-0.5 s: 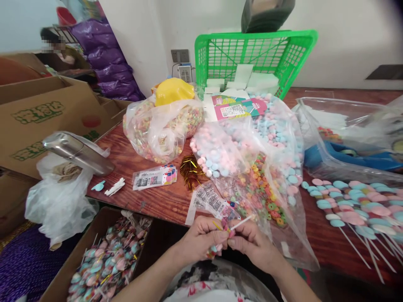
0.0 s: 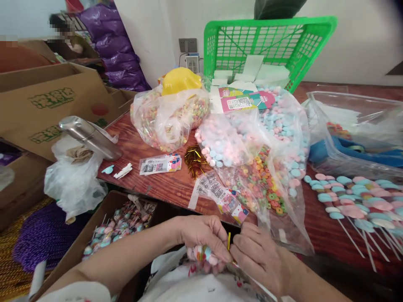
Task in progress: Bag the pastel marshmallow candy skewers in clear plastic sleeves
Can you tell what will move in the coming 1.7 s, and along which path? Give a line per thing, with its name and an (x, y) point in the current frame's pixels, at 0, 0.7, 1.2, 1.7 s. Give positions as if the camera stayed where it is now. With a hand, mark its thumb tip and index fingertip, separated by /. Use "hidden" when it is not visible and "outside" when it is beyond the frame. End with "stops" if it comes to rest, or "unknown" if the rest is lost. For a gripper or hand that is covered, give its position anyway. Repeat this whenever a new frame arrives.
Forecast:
sleeved marshmallow skewer: (205, 256) (197, 273) (207, 262) (248, 192)
gold twist tie: (229, 242) (228, 267) hidden hidden
left hand: (235, 264)/(221, 266) outside/(215, 301) (231, 298)/(230, 275) (244, 204)/(261, 185)
right hand: (242, 261)/(230, 257) (237, 296)/(227, 289) (234, 277)/(233, 275) (258, 180)/(251, 182)

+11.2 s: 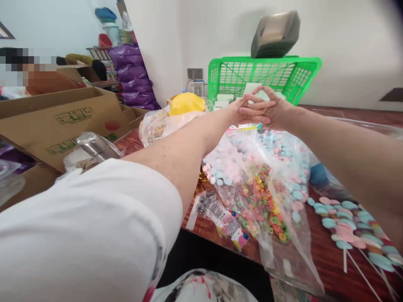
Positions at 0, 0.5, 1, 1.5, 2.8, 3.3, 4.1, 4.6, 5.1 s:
pastel marshmallow skewer: hidden hidden hidden (347, 226) (333, 235) (336, 240) (259, 211) (255, 212) (246, 224)
clear printed plastic sleeve: hidden hidden hidden (218, 200) (222, 207) (222, 207) (224, 213) (235, 212) (243, 228)
right hand: (263, 114)/(268, 123) (279, 90)/(291, 94) unknown

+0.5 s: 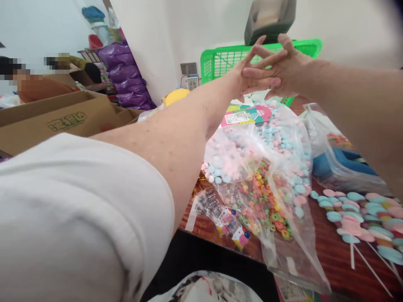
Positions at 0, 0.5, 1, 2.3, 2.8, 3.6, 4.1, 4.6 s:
pastel marshmallow skewer: hidden hidden (353, 221) (338, 233) (341, 237) (258, 212) (254, 212) (244, 226)
clear printed plastic sleeve: hidden hidden (217, 200) (221, 208) (221, 207) (223, 213) (234, 213) (240, 231)
left hand: (259, 97)/(271, 85) (247, 139)/(275, 137) (221, 219)/(239, 218) (228, 225)/(231, 228) (224, 217)/(225, 222) (228, 215)/(225, 218) (233, 220)/(235, 208) (260, 263)/(258, 240)

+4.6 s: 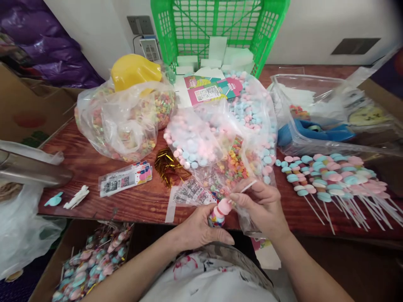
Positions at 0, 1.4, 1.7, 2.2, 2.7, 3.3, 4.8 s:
pastel marshmallow skewer: (220, 211) (209, 230) (215, 210) (205, 222) (188, 229) hidden (167, 220)
clear printed plastic sleeve: (217, 217) (209, 234) (216, 217) (203, 226) (186, 236) hidden (164, 225)
left hand: (237, 241)/(235, 217) (223, 197)/(218, 215) (218, 189)/(224, 181) (213, 204)/(212, 216) (205, 208)/(201, 220) (174, 212)/(176, 222) (176, 206)/(175, 219)
right hand: (236, 192)/(239, 196) (221, 203)/(213, 186) (211, 204)/(209, 203) (217, 195)/(214, 201) (216, 210)/(199, 205) (186, 204)/(180, 208) (182, 180)/(175, 177)

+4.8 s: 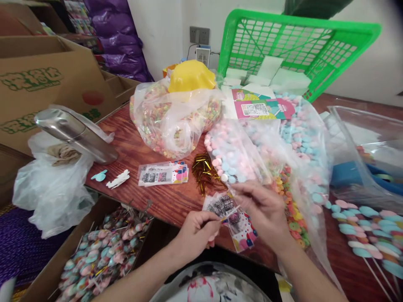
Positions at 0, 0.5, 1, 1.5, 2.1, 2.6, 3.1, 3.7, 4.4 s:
pastel marshmallow skewer: (212, 233) (238, 226) (236, 231) (245, 234) (258, 263) (254, 257) (258, 266) (257, 250) (250, 295)
clear printed plastic sleeve: (210, 238) (237, 230) (235, 234) (244, 238) (256, 265) (252, 262) (257, 272) (255, 254) (247, 295)
gold twist tie: (229, 192) (240, 217) (237, 212) (250, 230) (265, 237) (304, 233) (267, 235) (260, 220) (279, 281)
left hand: (222, 221)/(218, 234) (244, 222)/(243, 232) (248, 218)/(238, 235) (251, 238)/(254, 241) (285, 259)/(268, 274) (276, 239)/(263, 255) (272, 244)/(268, 257) (269, 233)/(267, 249) outside/(276, 298)
right hand: (239, 196)/(232, 189) (256, 226)/(240, 215) (253, 229)/(255, 217) (259, 237)/(255, 244) (268, 250)/(267, 260) (316, 238)/(318, 234) (279, 248)/(273, 243) (266, 240)/(264, 244) outside

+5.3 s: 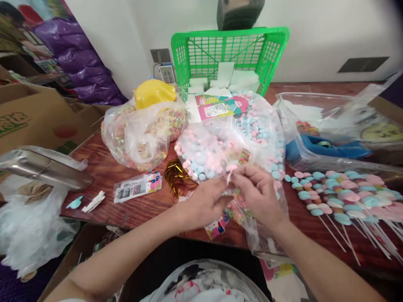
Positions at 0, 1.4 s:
left hand: (236, 200)/(239, 205) (190, 233)/(203, 223)
right hand: (237, 174)/(236, 185) (241, 228)/(233, 228)

